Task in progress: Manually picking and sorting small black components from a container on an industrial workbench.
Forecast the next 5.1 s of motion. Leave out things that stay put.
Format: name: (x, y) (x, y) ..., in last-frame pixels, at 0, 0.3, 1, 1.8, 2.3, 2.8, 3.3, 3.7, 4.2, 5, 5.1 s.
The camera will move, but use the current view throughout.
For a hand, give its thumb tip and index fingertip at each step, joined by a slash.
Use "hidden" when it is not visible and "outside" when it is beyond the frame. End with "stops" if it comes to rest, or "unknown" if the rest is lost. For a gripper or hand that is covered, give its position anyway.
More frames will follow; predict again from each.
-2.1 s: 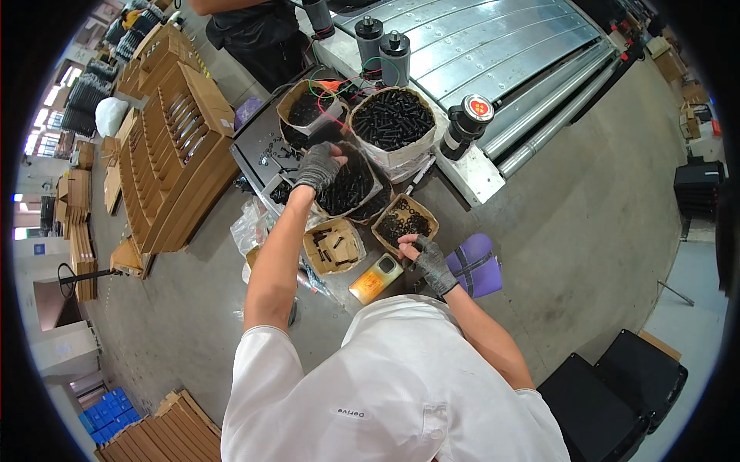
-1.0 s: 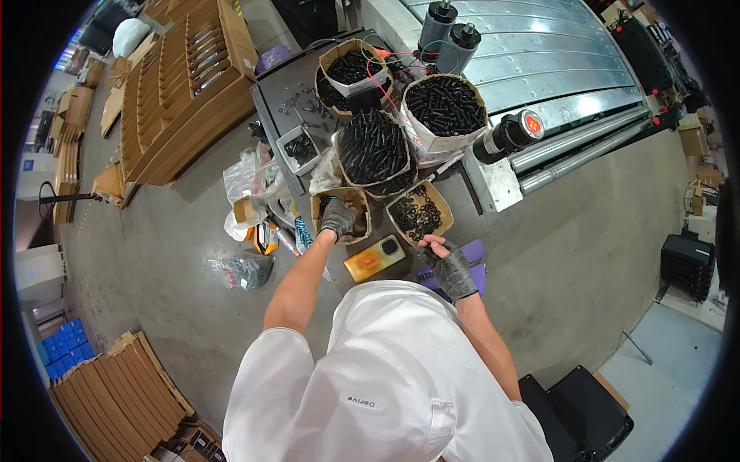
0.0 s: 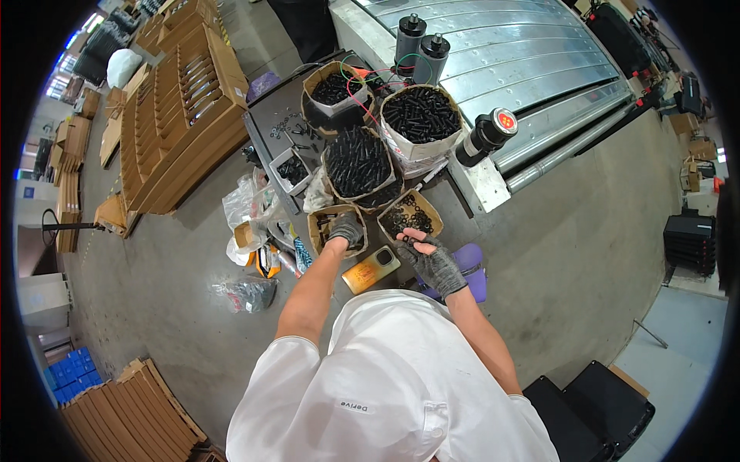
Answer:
bunch of black bolts: hidden hidden (379, 236) (375, 237) (388, 238) (393, 232) (399, 228) (398, 225) (391, 228) (363, 251) (370, 247)
handful of small black washers: (408, 239) (407, 237) (423, 236) (397, 234) (400, 231) (400, 226) hidden hidden hidden hidden hidden
left hand: (356, 225)/(352, 222) (351, 223)/(347, 220) (377, 241)/(378, 235) (370, 242)/(372, 236) (386, 243)/(387, 236) (392, 237)/(391, 234) (390, 228)/(393, 225) (395, 230)/(395, 226) (381, 228)/(387, 224) (352, 248)/(361, 244) (358, 246)/(365, 242)
right hand: (417, 244)/(405, 233) (421, 244)/(410, 229) (430, 234)/(424, 228) (416, 242)/(402, 221) (415, 228)/(404, 224) (407, 225)/(397, 221) (411, 223)/(399, 219) (415, 216)/(404, 211) (412, 221)/(404, 215) (407, 225)/(409, 223) (409, 223)/(408, 223)

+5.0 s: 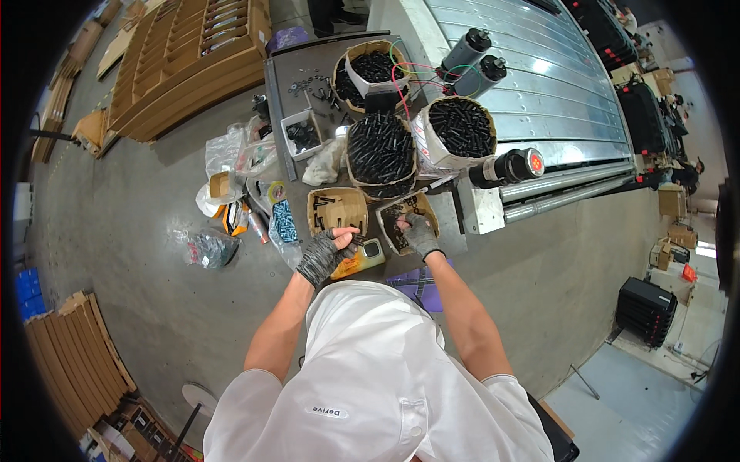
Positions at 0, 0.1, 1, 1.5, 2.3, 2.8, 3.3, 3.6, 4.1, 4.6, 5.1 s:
bunch of black bolts: (357, 239) (365, 237) (393, 226) (393, 223) (367, 233) (391, 223) (394, 224) (398, 224) (406, 219) (397, 206) (398, 138)
left hand: (348, 234)/(356, 232) (354, 233)/(361, 231) (390, 222)/(393, 217) (386, 219)/(391, 214) (360, 229)/(364, 224) (387, 222)/(389, 216) (388, 221)/(392, 217) (393, 223)/(396, 218) (403, 226)/(408, 209) (386, 218)/(388, 204) (333, 227)/(331, 220)
right hand: (401, 223)/(402, 221) (405, 223)/(404, 222) (413, 234)/(411, 230) (432, 234)/(427, 221) (410, 225)/(410, 224) (415, 234)/(410, 234) (415, 233)/(413, 227) (411, 228)/(416, 215) (418, 223)/(421, 215) (408, 206)/(407, 198) (403, 145)/(397, 143)

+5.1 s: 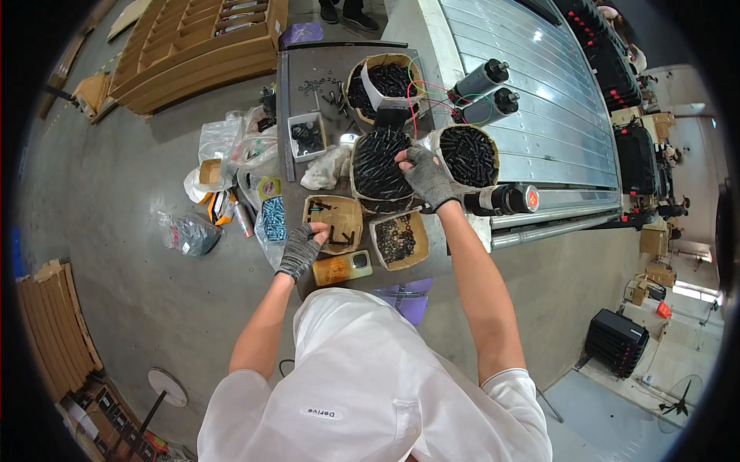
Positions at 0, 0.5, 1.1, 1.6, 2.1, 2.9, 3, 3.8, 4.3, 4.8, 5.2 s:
bunch of black bolts: hidden hidden hidden hidden (329, 222) (391, 246) (392, 245) (397, 242) (405, 244) (404, 236) (401, 235)
left hand: (325, 234)/(324, 227) (321, 223)/(322, 213) (327, 217)/(331, 207) (326, 222)/(321, 217) (338, 224)/(338, 217) (393, 244)/(396, 238) (396, 244)/(398, 239) (395, 235)/(393, 234) (402, 238)/(401, 235) (409, 230)/(404, 229) (405, 222)/(401, 227)
right hand: (407, 163)/(402, 160) (409, 163)/(406, 156) (410, 252)/(411, 247) (393, 247)/(399, 236) (395, 239)/(396, 236) (396, 256)/(390, 250) (399, 256)/(392, 249) (408, 250)/(406, 244) (414, 249)/(408, 244) (409, 248)/(407, 241) (408, 250)/(407, 242)

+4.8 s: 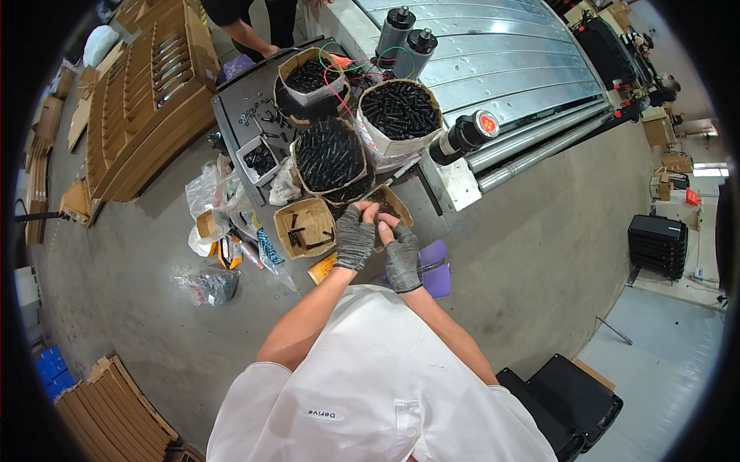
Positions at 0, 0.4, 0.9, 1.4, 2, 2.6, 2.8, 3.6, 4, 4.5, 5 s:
bunch of black bolts: (375, 215) (373, 215) (372, 214) (373, 217) (369, 220) (376, 222) (374, 225) (368, 212) (382, 218) (378, 245) (362, 253)
left hand: (376, 208)/(373, 209) (370, 201)/(371, 208) (370, 205)/(369, 211) (374, 204)/(373, 210) (360, 208)/(368, 213) (375, 214)/(378, 216) (373, 215)/(378, 214) (358, 202)/(364, 201) (375, 218)/(381, 219) (371, 239)/(377, 243) (356, 252)/(362, 250)
right hand: (382, 225)/(380, 219) (379, 228)/(377, 220) (392, 217)/(392, 210) (382, 226)/(384, 220) (390, 224)/(388, 219) (385, 224)/(386, 215) (386, 223)/(387, 211) (384, 226)/(382, 219) (397, 215)/(392, 213) (389, 242)/(388, 238) (378, 240)/(378, 236)

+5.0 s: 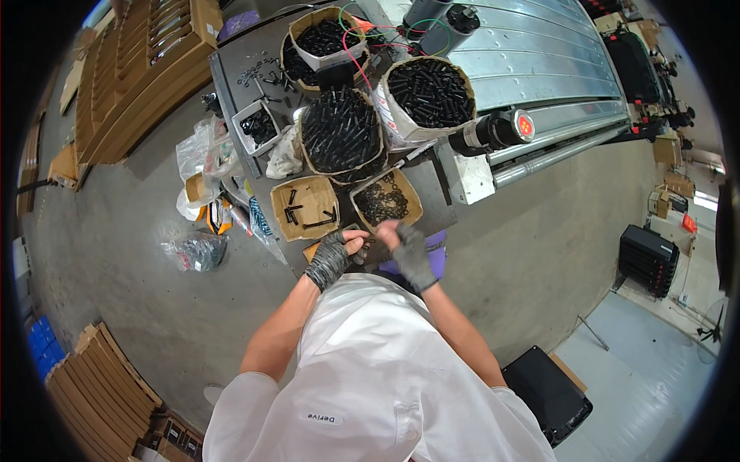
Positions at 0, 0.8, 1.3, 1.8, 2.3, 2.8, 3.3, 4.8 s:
bunch of black bolts: (367, 239) (357, 241) (362, 220) (376, 218) (384, 220) (382, 227) (377, 212) (387, 203)
left hand: (361, 239)/(366, 236) (352, 240)/(357, 238) (356, 217)/(362, 215) (369, 216)/(375, 217) (376, 217)/(382, 219) (378, 218)/(386, 223) (374, 207)/(383, 205) (381, 196)/(387, 191)
right hand: (386, 229)/(386, 223) (383, 199)/(381, 191) (386, 206)/(383, 203) (389, 217)/(388, 214) (390, 224)/(391, 214) (392, 233)/(388, 220) (404, 225)/(404, 210) (394, 212)/(399, 194)

